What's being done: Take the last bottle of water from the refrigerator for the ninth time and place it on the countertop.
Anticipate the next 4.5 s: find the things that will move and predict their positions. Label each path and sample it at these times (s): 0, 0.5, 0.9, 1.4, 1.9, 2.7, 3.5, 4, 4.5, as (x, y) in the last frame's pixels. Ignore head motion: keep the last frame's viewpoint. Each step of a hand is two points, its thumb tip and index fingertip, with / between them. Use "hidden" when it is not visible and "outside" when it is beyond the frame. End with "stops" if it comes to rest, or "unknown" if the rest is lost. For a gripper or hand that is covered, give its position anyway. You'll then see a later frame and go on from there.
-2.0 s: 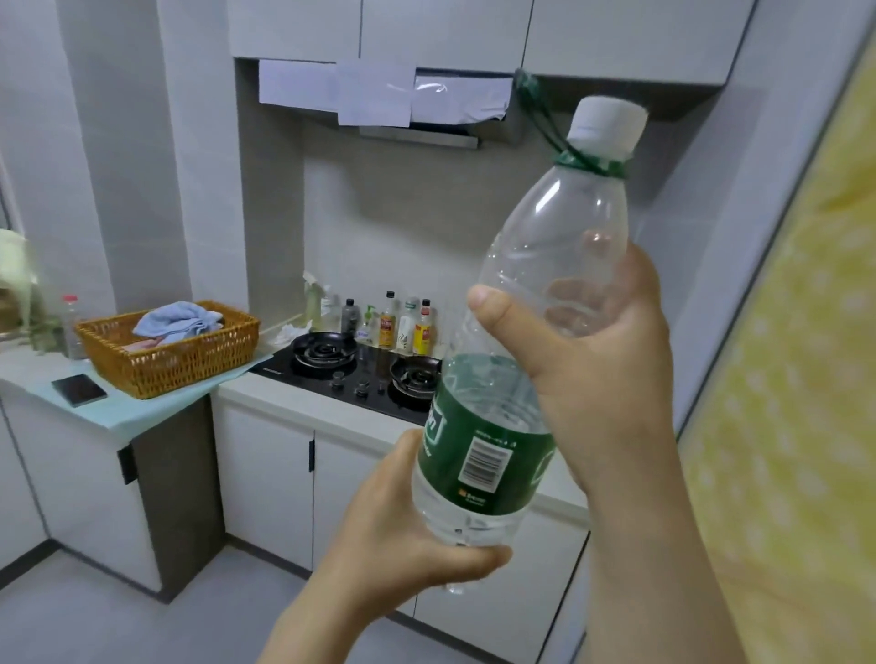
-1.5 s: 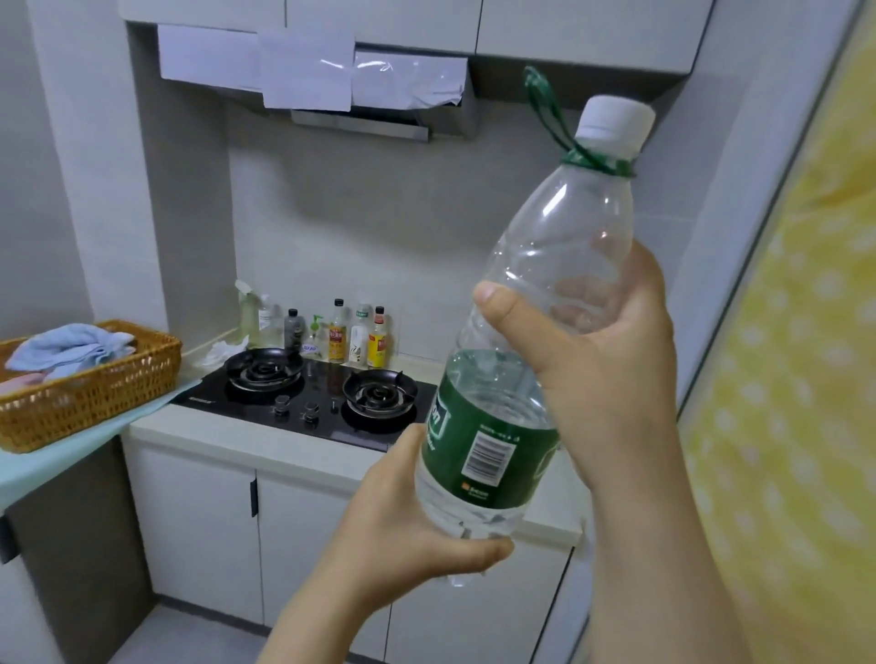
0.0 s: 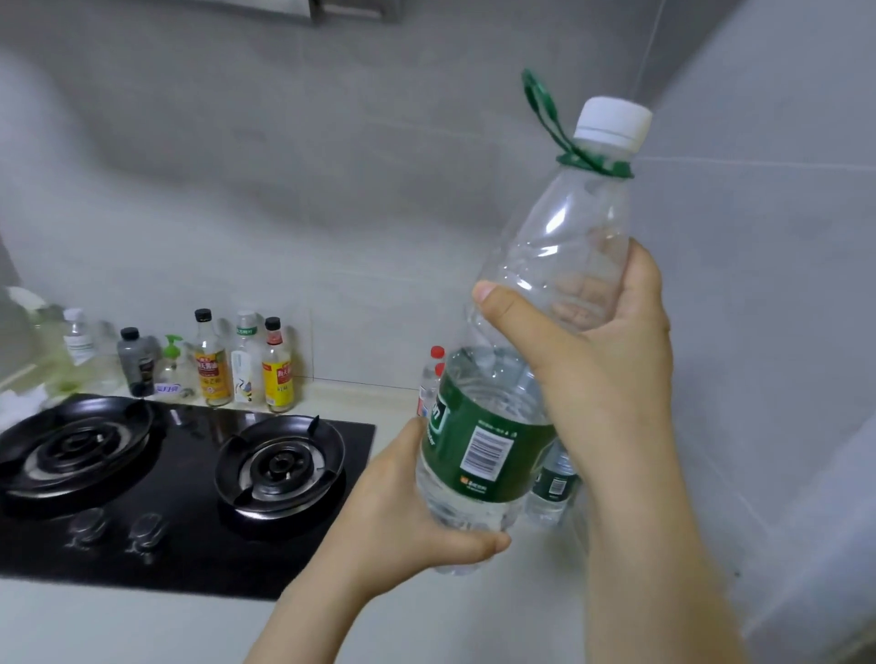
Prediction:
large clear water bottle with green label: (527, 340) (486, 307) (489, 314) (460, 357) (447, 403) (450, 415) (448, 428) stops
left hand: (500, 547)/(470, 441) (471, 451)/(452, 382) (486, 432)/(460, 383) (461, 450)/(435, 412) (447, 485)/(427, 454) (450, 490)/(431, 462) (449, 501)/(431, 467) (449, 498)/(430, 468) (439, 494)/(416, 472)
right hand: (482, 282)/(588, 214) (447, 265)/(520, 232) (466, 284)/(513, 257) (436, 333)/(472, 308) (425, 390)/(457, 362) (430, 407)/(456, 380) (423, 428)/(452, 385) stops

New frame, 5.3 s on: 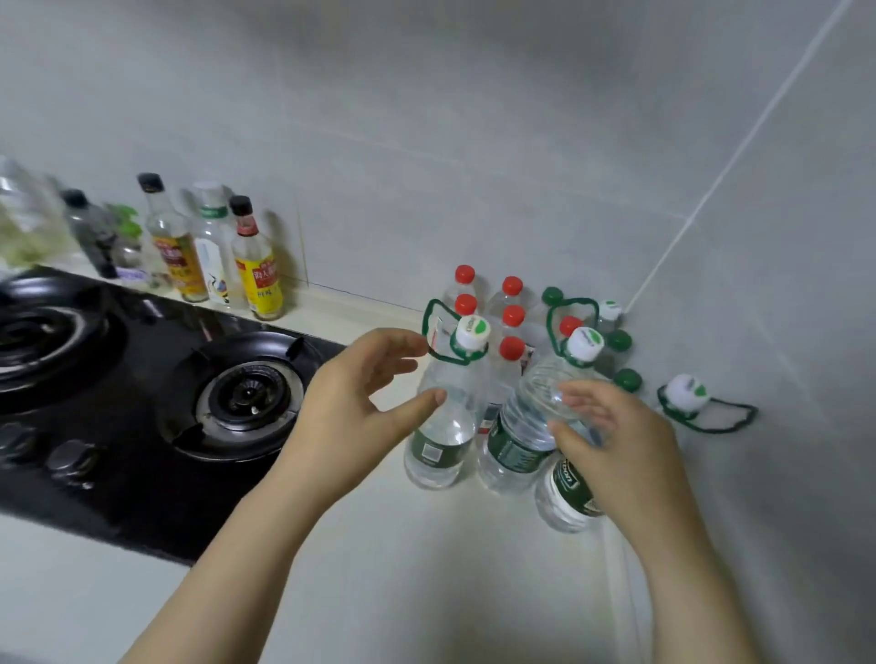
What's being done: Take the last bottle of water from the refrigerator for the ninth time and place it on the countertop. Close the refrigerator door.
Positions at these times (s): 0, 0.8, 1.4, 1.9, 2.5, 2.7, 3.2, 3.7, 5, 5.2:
left hand: (447, 394)/(429, 346) outside unknown
right hand: (549, 430)/(553, 392) (122, 394)/(88, 344) unknown

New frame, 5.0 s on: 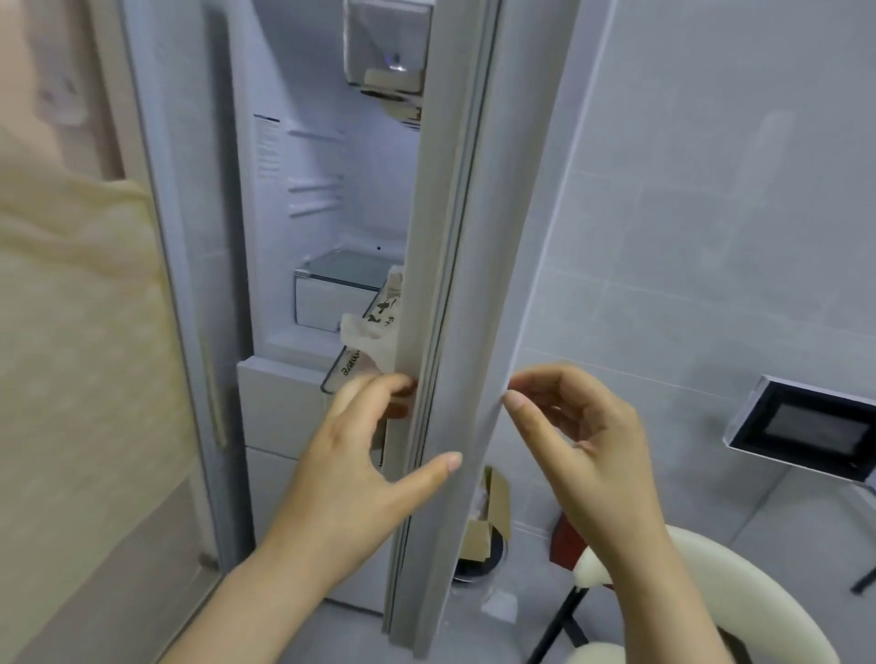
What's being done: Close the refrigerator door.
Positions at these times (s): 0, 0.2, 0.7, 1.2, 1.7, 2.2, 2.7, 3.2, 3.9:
white refrigerator door: (465, 288) (389, 276) (338, 221) (332, 205) (323, 210) (328, 210) (345, 206) (357, 209) (364, 205)
left hand: (458, 460)/(423, 379) (374, 440)/(331, 353) (232, 367)/(203, 302) (196, 317)/(147, 272) (177, 276)/(154, 267) (196, 259)/(174, 243) (219, 247)/(207, 237) (233, 240)/(224, 236) (236, 248)/(225, 231)
right hand: (509, 399)/(505, 394) (412, 380)/(402, 359) (269, 345)/(313, 243) (232, 316)/(273, 236) (224, 289)/(261, 231) (227, 267)/(260, 220) (248, 258)/(274, 216) (259, 255)/(282, 216) (266, 260)/(284, 221)

